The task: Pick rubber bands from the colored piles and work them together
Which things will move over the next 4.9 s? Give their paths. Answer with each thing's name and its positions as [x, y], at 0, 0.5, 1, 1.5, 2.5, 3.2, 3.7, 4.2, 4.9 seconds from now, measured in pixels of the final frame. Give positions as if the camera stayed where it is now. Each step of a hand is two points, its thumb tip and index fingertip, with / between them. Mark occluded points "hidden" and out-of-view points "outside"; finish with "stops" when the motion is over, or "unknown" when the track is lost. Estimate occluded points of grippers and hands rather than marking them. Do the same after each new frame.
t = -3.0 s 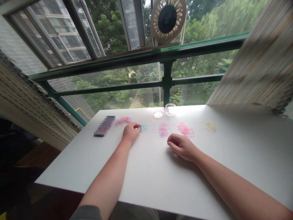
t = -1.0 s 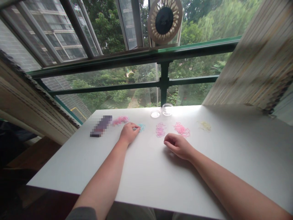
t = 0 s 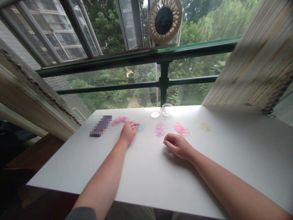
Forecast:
left hand: [137, 126]/[139, 126] [138, 128]/[141, 124] [138, 128]/[141, 124] [137, 128]/[140, 126] [135, 127]/[136, 125] [119, 126]/[121, 125] [118, 129]/[117, 125] [119, 129]/[118, 128] [119, 126]/[118, 126]

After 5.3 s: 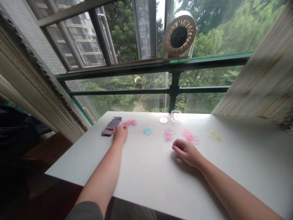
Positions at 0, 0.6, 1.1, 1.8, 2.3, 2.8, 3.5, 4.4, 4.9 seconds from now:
small light blue rubber band: [127, 126] [169, 138] [170, 145] [170, 147] [170, 146] [170, 146] [170, 146] [148, 131] [149, 132]
left hand: [126, 128]/[127, 129] [168, 139]/[167, 137] [169, 145]/[165, 145] [169, 147]/[169, 146] [169, 147]/[169, 146] [168, 146]/[168, 147] [167, 146]/[168, 146] [146, 132]/[147, 131] [147, 132]/[148, 132]

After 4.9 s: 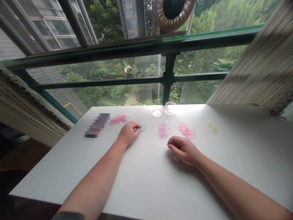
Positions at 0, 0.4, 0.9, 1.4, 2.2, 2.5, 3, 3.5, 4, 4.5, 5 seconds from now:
left hand: [139, 129]/[141, 129] [140, 129]/[140, 129] [141, 129]/[142, 128] [141, 127]/[144, 126] [140, 127]/[142, 125] [134, 127]/[129, 122] [133, 128]/[125, 121] [131, 126]/[125, 120] [126, 121]/[128, 120] [127, 120]/[129, 118] [130, 120]/[131, 119]

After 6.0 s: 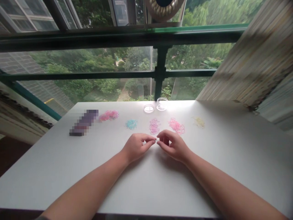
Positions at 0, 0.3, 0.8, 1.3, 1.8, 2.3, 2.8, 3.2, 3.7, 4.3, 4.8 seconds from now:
small light blue rubber band: [156, 141] [156, 141] [155, 142] [155, 142] [155, 142] [156, 143] [156, 144] [156, 144] [155, 144] [155, 139] [147, 139]
left hand: [153, 141]/[157, 141] [152, 142]/[156, 142] [152, 142]/[153, 143] [151, 142]/[152, 143] [152, 142]/[152, 143] [152, 143]/[153, 144] [153, 146]/[154, 146] [153, 145]/[155, 146] [153, 144]/[154, 145] [148, 139]/[148, 141] [145, 138]/[145, 140]
right hand: [159, 143]/[158, 140] [159, 143]/[160, 143] [160, 144]/[161, 144] [160, 145]/[160, 146] [159, 145]/[160, 147] [161, 145]/[160, 147] [161, 145]/[161, 147] [161, 146]/[161, 148] [158, 146]/[158, 147] [163, 140]/[163, 143] [160, 145]/[159, 147]

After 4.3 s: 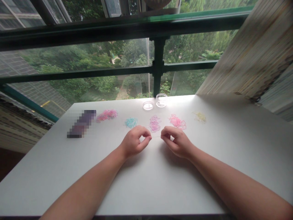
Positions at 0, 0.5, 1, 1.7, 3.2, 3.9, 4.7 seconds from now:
small light blue rubber band: [156, 137] [148, 137] [128, 121] [130, 122] hidden hidden hidden
left hand: [149, 137]/[149, 139] [145, 136]/[146, 138] [128, 122]/[128, 122] [129, 122]/[130, 121] [99, 114]/[97, 109] [103, 126]/[99, 121] [108, 125]/[103, 121]
right hand: [165, 137]/[164, 140] [161, 142]/[161, 145] [162, 141]/[163, 143] stops

